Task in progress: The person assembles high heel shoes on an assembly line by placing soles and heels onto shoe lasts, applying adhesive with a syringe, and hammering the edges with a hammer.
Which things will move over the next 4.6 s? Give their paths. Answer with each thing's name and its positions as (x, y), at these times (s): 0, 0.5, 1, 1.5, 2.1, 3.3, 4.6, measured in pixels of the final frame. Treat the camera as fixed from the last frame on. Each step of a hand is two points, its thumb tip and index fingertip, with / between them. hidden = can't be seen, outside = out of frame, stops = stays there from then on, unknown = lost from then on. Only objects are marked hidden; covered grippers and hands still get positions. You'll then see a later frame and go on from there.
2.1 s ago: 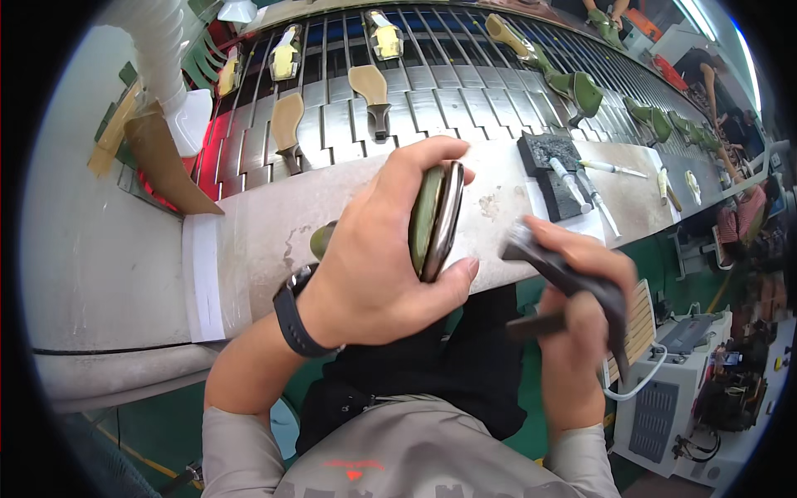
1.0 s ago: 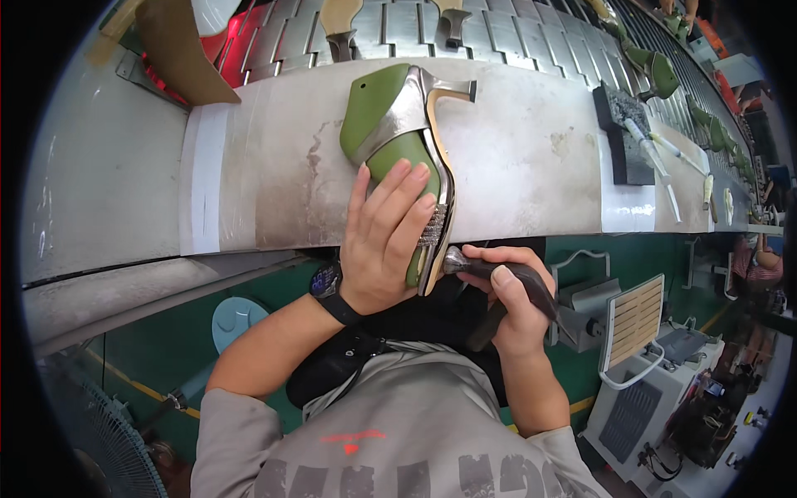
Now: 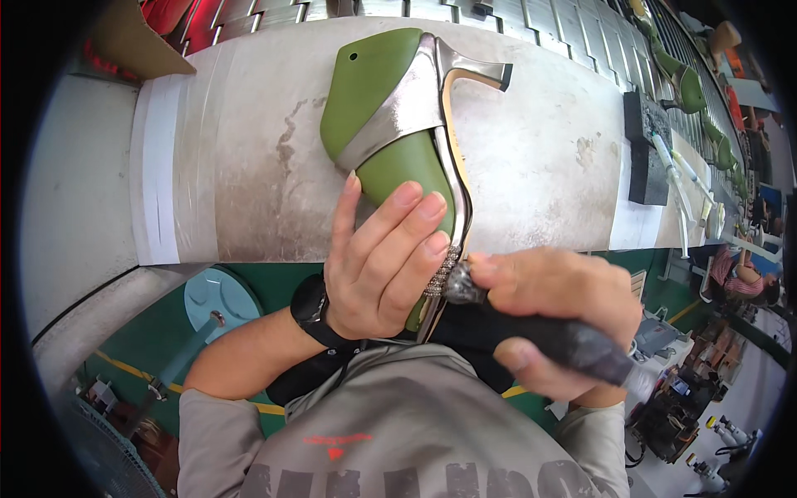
dark cobbler's hammer: (554, 339) (551, 388) (594, 199) (560, 109) (571, 125) (633, 298) (614, 182)
silver high-heel shoe on green last: (401, 162) (397, 159) (405, 159) (412, 169) (402, 157) (407, 151) (642, 28)
left hand: (430, 253)/(439, 234) (457, 273)/(437, 232) (458, 282)/(444, 252) (454, 296)/(459, 280) (458, 275)/(444, 242) (463, 262)/(443, 221) (490, 71)/(471, 31)
right hand: (490, 339)/(500, 293) (513, 405)/(518, 355) (549, 212)/(534, 188) (511, 100)/(504, 92) (506, 126)/(498, 139) (594, 281)/(583, 233) (628, 37)/(635, 35)

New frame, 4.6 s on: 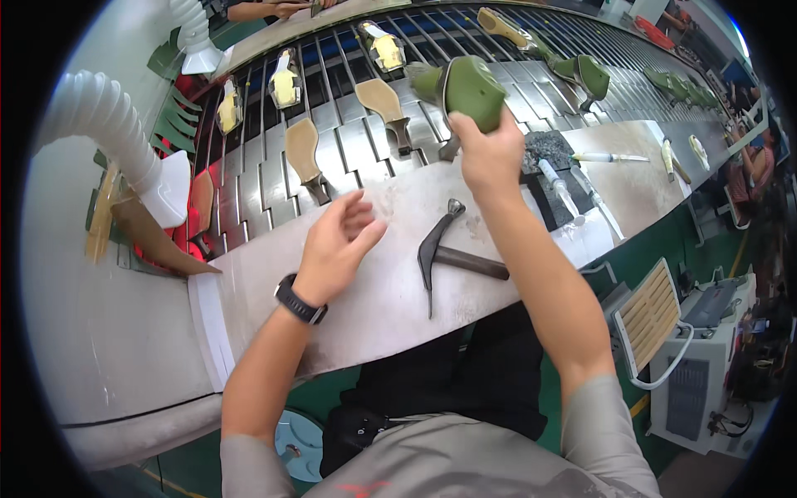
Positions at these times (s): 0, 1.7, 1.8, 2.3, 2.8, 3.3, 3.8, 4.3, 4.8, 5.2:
silver high-heel shoe on green last: (463, 93) (492, 97) stops
green last with silver strapped upper: (384, 47) (381, 53) (376, 56) (304, 278) (318, 370) (308, 324) (207, 410) (202, 365) (323, 393) (324, 406)
tan sole with silver heel: (384, 110) (421, 117) (417, 116) (382, 195) (374, 199) (379, 216) (391, 218) (447, 356) (432, 345) (344, 355)
left hand: (378, 219)/(364, 191) (361, 76)/(351, 63) (349, 87)/(340, 69) (282, 328)/(253, 301) (361, 381)/(359, 378) (389, 380)/(388, 366) (266, 322)/(259, 264) (188, 284)/(191, 216) (247, 291)/(277, 223) (275, 315)/(319, 253)
right hand: (454, 115)/(470, 99) (420, 131)/(424, 125) (418, 129)/(421, 125) (355, 242)/(384, 205) (402, 280)/(400, 261) (377, 246)/(400, 276) (402, 268)/(413, 247) (455, 380)/(442, 365) (424, 390)/(407, 381) (364, 409)/(344, 394)

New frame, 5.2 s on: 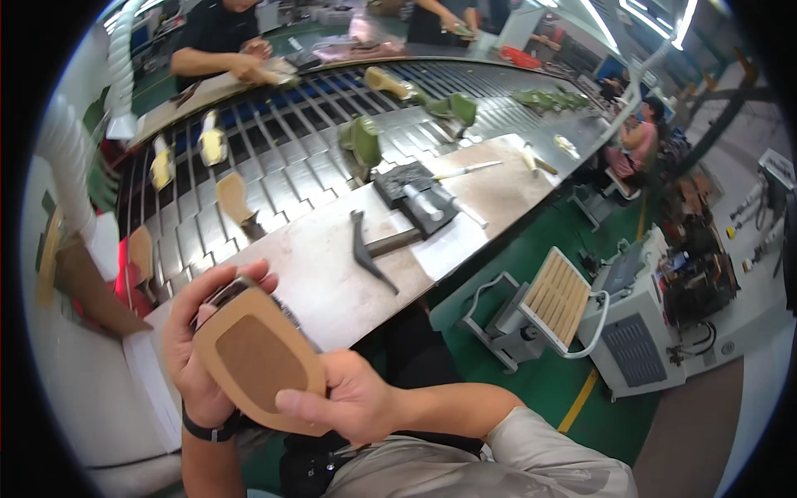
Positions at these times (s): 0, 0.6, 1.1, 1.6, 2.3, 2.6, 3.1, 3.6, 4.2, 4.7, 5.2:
green last with silver strapped upper: (237, 301) (238, 327) (242, 331) (241, 331) (253, 366) (261, 328) (263, 328) (233, 349) (224, 365) (276, 316) (285, 300)
tan sole with silver heel: (264, 364) (300, 362) (295, 366) (290, 367) (303, 361) (327, 303) (324, 294) (283, 383) (233, 406) (287, 367) (304, 354)
left hand: (202, 299)/(232, 254) (263, 384)/(282, 262) (289, 394)/(284, 272) (259, 355)/(279, 273) (230, 314)/(297, 268) (211, 242)/(283, 212) (250, 273)/(271, 199) (222, 363)/(239, 329) (201, 366)/(189, 342) (261, 378)/(245, 353) (285, 313)/(275, 294)
right hand: (286, 394)/(268, 390) (322, 380)/(305, 373) (314, 387)/(297, 381) (310, 384)/(299, 392) (323, 373)/(303, 356) (324, 292)/(305, 297) (323, 275)/(303, 288) (313, 383)/(316, 389) (267, 415)/(277, 411) (303, 364)/(304, 348) (328, 327)/(333, 313)

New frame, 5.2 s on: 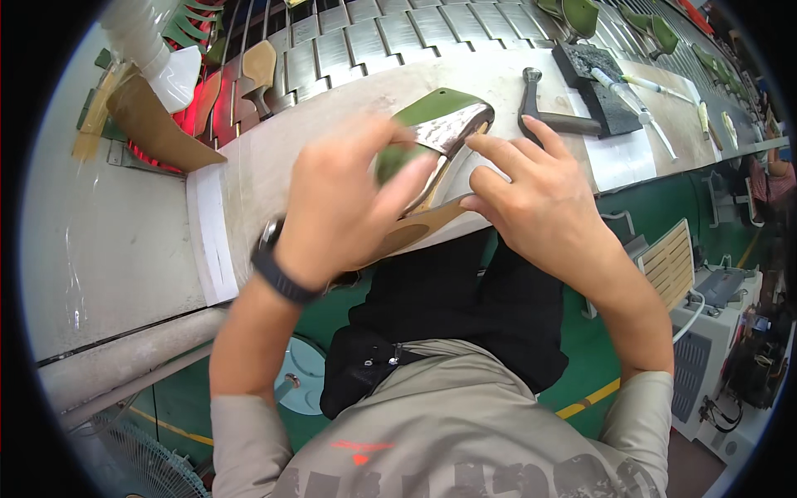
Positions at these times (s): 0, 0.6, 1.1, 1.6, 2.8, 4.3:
green last with silver strapped upper: (426, 143) (388, 160) (385, 154) (384, 175) (373, 189) (410, 194)
tan sole with silver heel: (430, 220) (382, 194) (354, 198) (399, 193) (400, 205) (450, 184)
left hand: (420, 161)/(412, 133) (377, 95)/(381, 65) (341, 91)/(342, 73) (398, 96)/(392, 78) (353, 67)/(422, 100) (435, 63)/(448, 75)
right hand: (474, 195)/(487, 178) (446, 247)/(447, 178) (407, 252)/(428, 206) (419, 226)/(442, 187) (423, 172)/(402, 132) (437, 155)/(465, 169)

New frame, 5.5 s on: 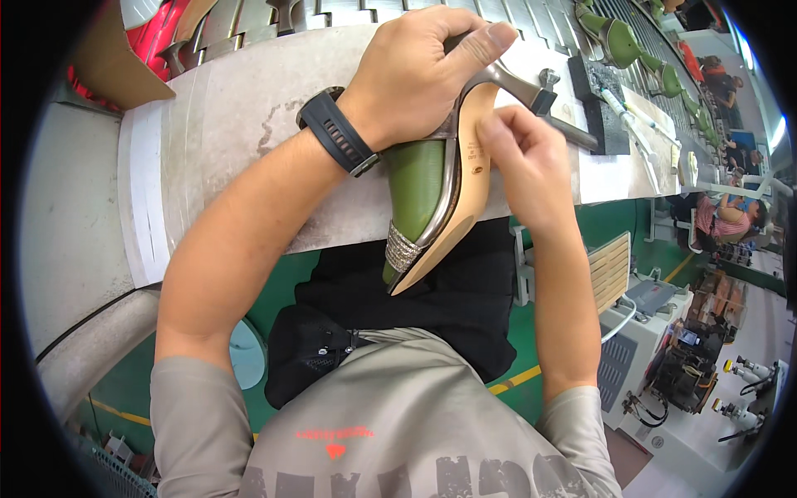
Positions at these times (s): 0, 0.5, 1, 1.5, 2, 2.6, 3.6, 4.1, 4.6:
dark cobbler's hammer: (558, 122) (558, 122) (558, 122) (558, 122) (558, 122) (558, 122) (548, 128) (612, 200) (526, 225)
green last with silver strapped upper: (421, 168) (417, 106) (414, 151) (417, 155) (432, 148) (428, 156) (466, 125) (474, 119) (480, 116)
tan sole with silver heel: (473, 168) (439, 131) (414, 197) (411, 204) (423, 196) (417, 219) (482, 156) (495, 142) (491, 145)
left hand: (514, 39)/(491, 48) (390, 157)/(333, 66) (403, 241)/(393, 136) (409, 236)/(422, 150) (423, 225)/(436, 150) (423, 228)/(436, 160) (451, 158)/(461, 85) (473, 152)/(485, 74) (449, 135)/(482, 77)
right hand: (478, 119)/(475, 123) (460, 149)/(493, 88) (427, 207)/(443, 124) (433, 203)/(440, 133) (452, 186)/(453, 135) (455, 181)/(462, 138) (563, 142)/(552, 108) (570, 208)/(587, 158) (471, 219)/(496, 177)

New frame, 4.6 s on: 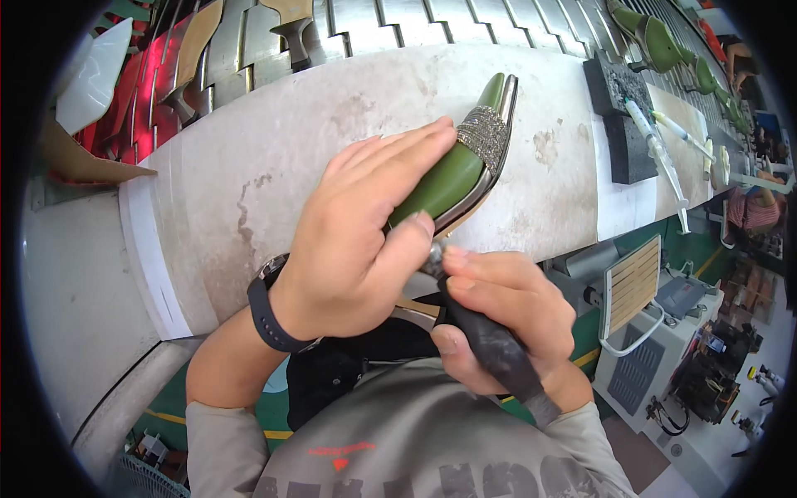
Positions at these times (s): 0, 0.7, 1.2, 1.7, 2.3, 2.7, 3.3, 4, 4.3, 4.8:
dark cobbler's hammer: (488, 339) (675, 206) (634, 96) (626, 150) (583, 293) (687, 302) (723, 261) (621, 152) (572, 276) (582, 252)
green last with silver strapped upper: (442, 184) (454, 170) (457, 166) (471, 146) (475, 164) (441, 199) (459, 189) (466, 189) (478, 190) (478, 192)
tan sole with silver heel: (458, 224) (462, 230) (490, 174) (473, 211) (486, 186) (454, 233) (476, 219) (485, 216) (473, 240) (477, 242)
left hand: (404, 217)/(444, 126) (470, 178)/(468, 97) (475, 173)/(471, 100) (483, 148)/(479, 113) (484, 120)/(468, 131) (430, 145)/(434, 123) (478, 225)/(471, 99) (469, 225)/(474, 106) (465, 228)/(474, 108) (467, 227)/(467, 111)
right hand: (430, 321)/(455, 280) (673, 197)/(637, 147) (578, 93)/(557, 74) (568, 182)/(544, 139) (496, 287)/(512, 232) (637, 302)/(663, 236) (692, 258)/(697, 201) (592, 140)/(574, 121) (528, 285)/(550, 231) (580, 259)/(572, 216)

